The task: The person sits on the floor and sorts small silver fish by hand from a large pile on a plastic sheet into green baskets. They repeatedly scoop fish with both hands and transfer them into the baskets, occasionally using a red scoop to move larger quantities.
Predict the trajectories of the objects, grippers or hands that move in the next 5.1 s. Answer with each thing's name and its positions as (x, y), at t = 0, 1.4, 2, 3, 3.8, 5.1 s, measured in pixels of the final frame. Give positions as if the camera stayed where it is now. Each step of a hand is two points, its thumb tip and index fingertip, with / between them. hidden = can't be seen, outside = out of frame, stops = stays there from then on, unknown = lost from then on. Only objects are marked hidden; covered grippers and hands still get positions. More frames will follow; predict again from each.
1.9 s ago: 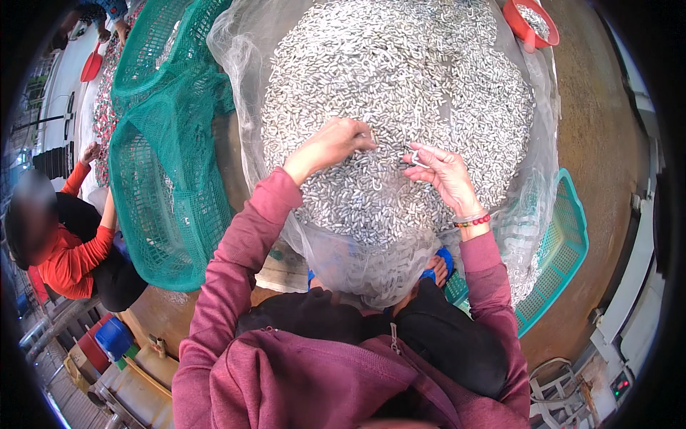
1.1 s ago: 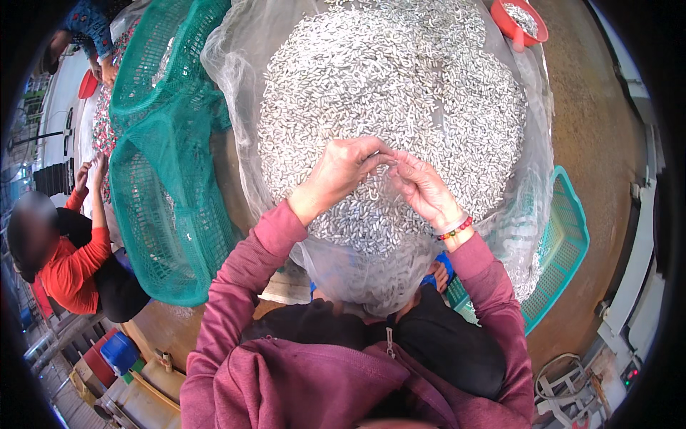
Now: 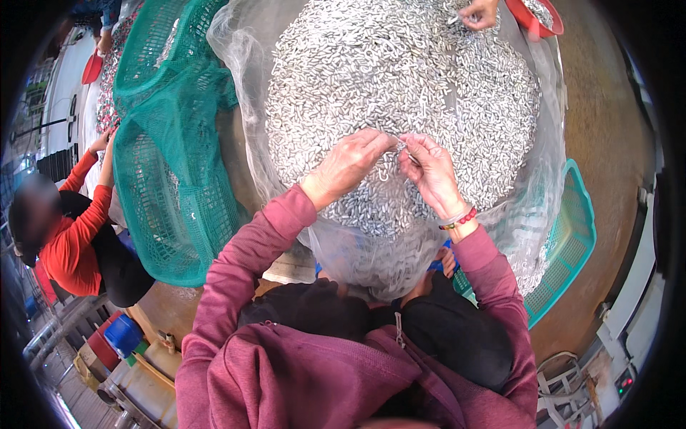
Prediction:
handful of small silver hooks: (407, 151) (450, 148) hidden hidden (457, 169) (465, 123)
left hand: (387, 152)/(396, 138) (369, 127)/(374, 139) (384, 135)/(377, 130) (356, 133)/(352, 135) (413, 116)/(410, 110) (390, 108)/(387, 102)
right hand: (411, 140)/(403, 138) (453, 141)/(451, 156) (415, 178)/(414, 173) (421, 157)/(419, 149) (439, 169)/(441, 165) (464, 109)/(457, 113)

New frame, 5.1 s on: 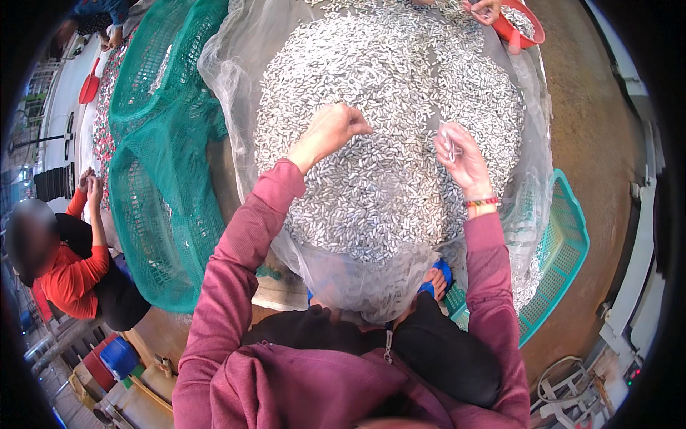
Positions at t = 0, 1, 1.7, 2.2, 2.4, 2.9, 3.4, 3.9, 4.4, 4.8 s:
handful of small silver hooks: (448, 145) hidden (431, 174) (458, 144) (447, 157) (425, 184) (425, 181) (425, 178) (425, 175) (422, 167)
handful of small silver hooks: hidden (333, 143) (359, 123) (377, 110) (391, 113) hidden hidden hidden (372, 181) (368, 172)
left hand: (374, 135)/(371, 129) (338, 98)/(337, 134) (370, 158)/(363, 152) (385, 89)/(383, 105) (418, 97)/(406, 108) (402, 129)/(397, 125) (396, 135)/(396, 131) (354, 178)/(367, 166) (373, 191)/(372, 181) (383, 185)/(384, 177)
right hand: (446, 131)/(440, 136) (413, 121)/(420, 122) (420, 175)/(424, 182) (458, 125)/(442, 130) (418, 122)/(427, 122) (411, 190)/(408, 183) (412, 142)/(404, 131) (429, 186)/(424, 168) (412, 183)/(415, 176) (419, 170)/(422, 165)

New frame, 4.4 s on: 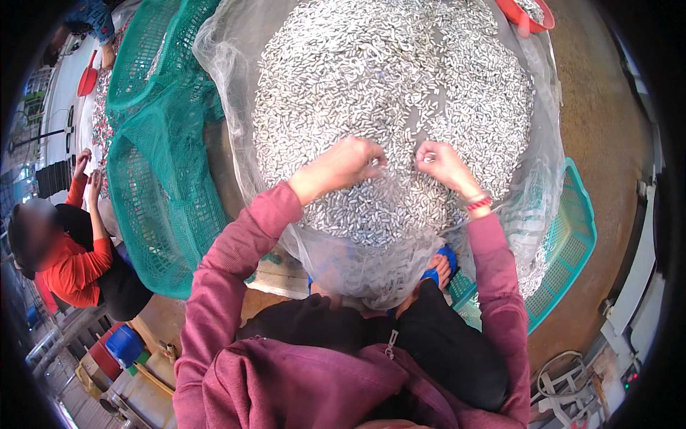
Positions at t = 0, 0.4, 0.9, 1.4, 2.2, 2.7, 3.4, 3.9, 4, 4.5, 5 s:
handful of small silver hooks: (430, 158) (428, 149) (411, 162) (431, 156) (457, 148) (425, 152) hidden hidden hidden hidden hidden
handful of small silver hooks: (374, 162) (370, 152) (369, 136) (369, 131) (381, 137) hidden hidden hidden hidden hidden hidden
left hand: (375, 173)/(375, 162) (386, 167)/(387, 158) (396, 150)/(393, 145) (384, 125)/(392, 121) (402, 145)/(397, 147) (419, 149)/(420, 134) (397, 143)/(412, 140) (408, 139)/(406, 133) (404, 140)/(400, 135) (421, 102)/(417, 89) (411, 138)/(405, 133)
right hand: (417, 166)/(420, 158) (424, 152)/(427, 147) (407, 148)/(399, 157) (425, 143)/(429, 131) (447, 146)/(450, 149) (448, 121)/(416, 122) (574, 287)/(573, 280) (475, 136)/(472, 126) (471, 143)/(469, 132) (452, 161)/(447, 148) (435, 171)/(433, 158)

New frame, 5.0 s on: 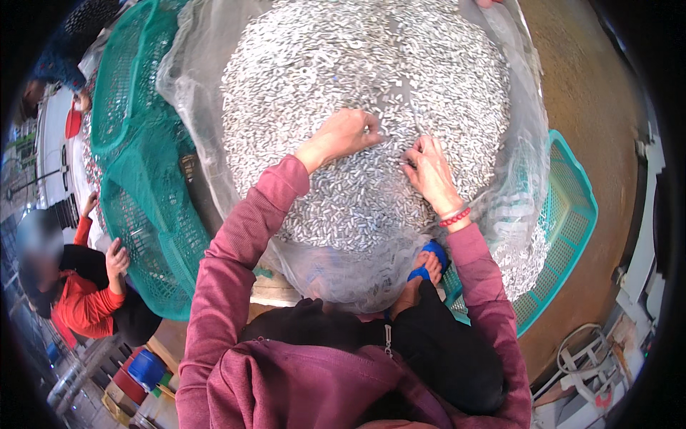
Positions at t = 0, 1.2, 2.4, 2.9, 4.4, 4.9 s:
left hand: (378, 138)/(372, 133) (270, 113)/(311, 101) (350, 168)/(353, 134) (351, 144)/(352, 135) (363, 133)/(354, 126) (362, 120)/(363, 122)
right hand: (410, 167)/(406, 154) (359, 95)/(371, 67) (397, 164)/(394, 145) (374, 151)/(370, 146) (385, 176)/(386, 168) (449, 130)/(439, 141)

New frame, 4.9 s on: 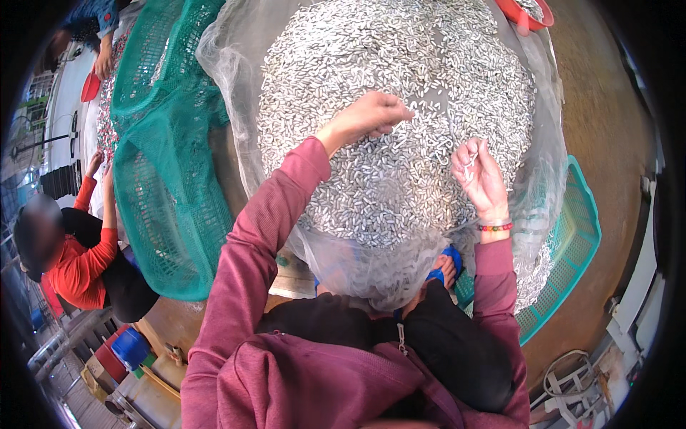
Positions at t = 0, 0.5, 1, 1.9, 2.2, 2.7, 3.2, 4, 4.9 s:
handful of small silver hooks: hidden (387, 113) (395, 135) hidden hidden hidden (357, 118) hidden (386, 114)
handful of small silver hooks: (471, 164) (482, 169) (495, 175) (461, 162) (499, 190) (470, 179) (446, 170) (451, 125) hidden
left hand: (405, 120)/(404, 122) (394, 126)/(390, 121) (393, 122)/(396, 125) (403, 140)/(394, 132) (400, 130)/(396, 126) (383, 119)/(373, 115) (373, 88)/(372, 112) (383, 141)/(381, 134) (393, 122)/(392, 118)
right hand: (484, 141)/(474, 150) (444, 156)/(444, 155) (501, 154)/(502, 171) (460, 147)/(464, 166) (501, 158)/(494, 171) (400, 176)/(408, 175) (426, 165)/(427, 171) (438, 110)/(450, 120) (426, 130)/(423, 129)

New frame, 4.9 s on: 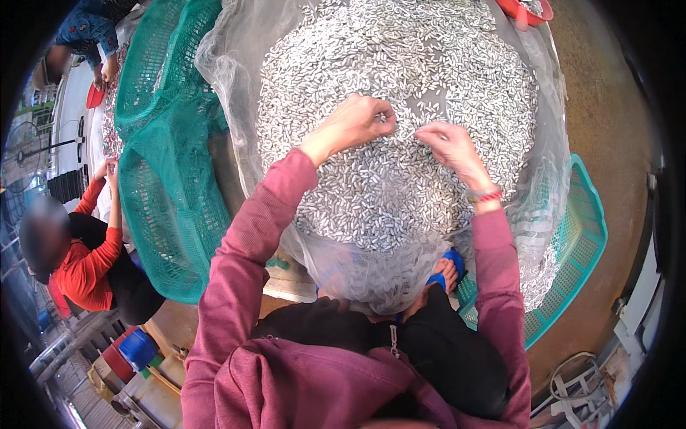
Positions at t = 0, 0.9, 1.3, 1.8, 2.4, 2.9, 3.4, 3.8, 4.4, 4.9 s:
handful of small silver hooks: (382, 117) (421, 140) (395, 120) (520, 184) hidden hidden hidden hidden hidden hidden
handful of small silver hooks: hidden (450, 172) (437, 152) (572, 260) hidden hidden hidden hidden hidden hidden
left hand: (390, 125)/(389, 121) (433, 151)/(435, 135) (389, 119)/(390, 123) (516, 181)/(505, 180) (552, 266)/(566, 252) (459, 234)/(476, 232) (306, 108)/(316, 99) (397, 120)/(398, 119) (397, 144)/(402, 138) (383, 112)/(393, 94)
right hand: (424, 132)/(421, 131) (444, 151)/(442, 149) (423, 143)/(418, 147) (587, 241)/(584, 208) (588, 275)/(586, 265) (540, 245)/(541, 243) (564, 245)/(566, 246) (529, 218)/(526, 199) (463, 115)/(461, 101) (465, 73)/(457, 73)

